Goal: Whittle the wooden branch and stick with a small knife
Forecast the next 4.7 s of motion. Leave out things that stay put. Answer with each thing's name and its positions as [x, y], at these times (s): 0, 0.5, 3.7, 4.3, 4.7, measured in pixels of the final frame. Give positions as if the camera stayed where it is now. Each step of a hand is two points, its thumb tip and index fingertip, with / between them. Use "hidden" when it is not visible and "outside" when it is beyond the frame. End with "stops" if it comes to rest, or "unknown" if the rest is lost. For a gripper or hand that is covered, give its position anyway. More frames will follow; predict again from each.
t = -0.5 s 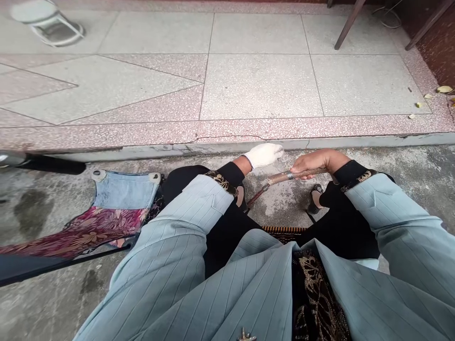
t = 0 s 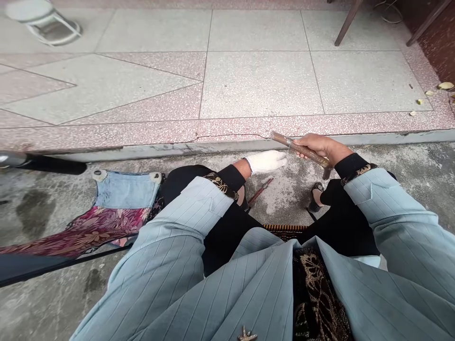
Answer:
L-shaped wooden branch with metal band: [301, 150] [301, 170] hidden [299, 171] [300, 147]
right hand: [288, 142]/[294, 150] [297, 169]/[304, 175] unknown

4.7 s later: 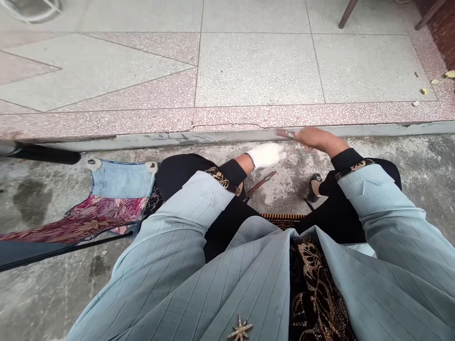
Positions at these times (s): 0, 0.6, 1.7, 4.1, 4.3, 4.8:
L-shaped wooden branch with metal band: [299, 136] [321, 138] [312, 141] [299, 180] [302, 148] [305, 145]
thin reddish-brown stick: [262, 183] [264, 197] hidden hidden [260, 186] [265, 186]
right hand: [288, 138]/[299, 143] [327, 134]/[314, 146] [304, 131]/[305, 144] [295, 186]/[312, 181] [295, 149]/[305, 157] [294, 140]/[304, 151]

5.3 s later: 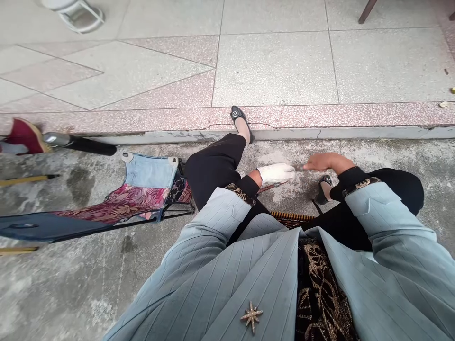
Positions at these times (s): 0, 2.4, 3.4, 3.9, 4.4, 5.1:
L-shaped wooden branch with metal band: [310, 168] [306, 158] [304, 183] [314, 145] [313, 150] [312, 158]
left hand: [279, 131]/[277, 127] [295, 163]/[287, 170] [293, 170]/[290, 173] [300, 169]/[293, 176] [291, 160]/[290, 164] [284, 152]/[285, 157]
right hand: [299, 171]/[314, 172] [294, 155]/[301, 161] [303, 184]/[314, 186] [311, 138]/[313, 149] unknown

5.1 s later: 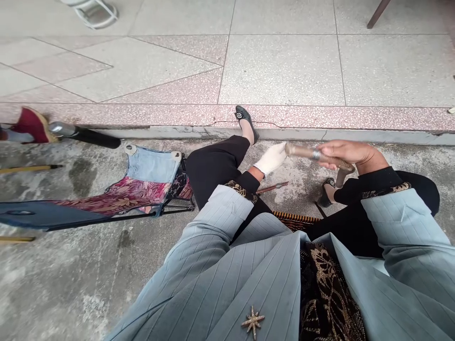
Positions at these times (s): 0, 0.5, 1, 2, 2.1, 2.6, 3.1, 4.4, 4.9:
L-shaped wooden branch with metal band: [320, 155] [316, 149] [325, 146] [318, 155] [313, 170] [321, 141] hidden [319, 147] [314, 172]
left hand: [289, 151]/[291, 156] [298, 159]/[296, 165] unknown
right hand: [320, 151]/[323, 162] [310, 149]/[316, 156] [326, 141]/[324, 153] [316, 151]/[318, 160] [311, 169]/[321, 174] [311, 135]/[317, 147] unknown

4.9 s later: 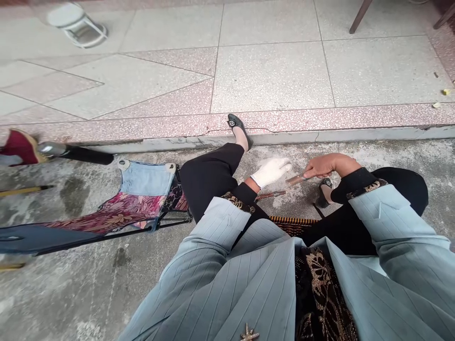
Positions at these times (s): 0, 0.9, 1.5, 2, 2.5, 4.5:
L-shaped wooden branch with metal band: [308, 174] [305, 179] [306, 147] [310, 169] [310, 146] [307, 178]
left hand: [290, 166]/[289, 171] [285, 156]/[283, 162] [287, 165]/[285, 172] [291, 169]/[290, 174] [291, 167]/[290, 173] unknown
right hand: [300, 180]/[314, 177] [298, 185]/[314, 180] [293, 141]/[301, 151] [301, 173]/[314, 170] [303, 140]/[307, 151] [303, 179]/[315, 178]

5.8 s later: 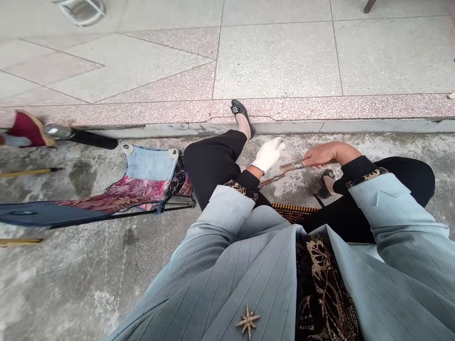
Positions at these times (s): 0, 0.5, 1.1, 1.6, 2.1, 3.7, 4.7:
L-shaped wooden branch with metal band: [303, 165] [311, 141] [309, 144] [313, 156] [310, 139] [307, 159] [308, 151]
left hand: [282, 143]/[283, 147] [293, 155]/[293, 160] [297, 158]/[295, 164] unknown
right hand: [300, 168]/[313, 167] [302, 136]/[311, 145] [301, 146]/[312, 150] [311, 155]/[318, 162] [304, 140]/[312, 146] [305, 160]/[314, 165] [300, 148]/[310, 157]

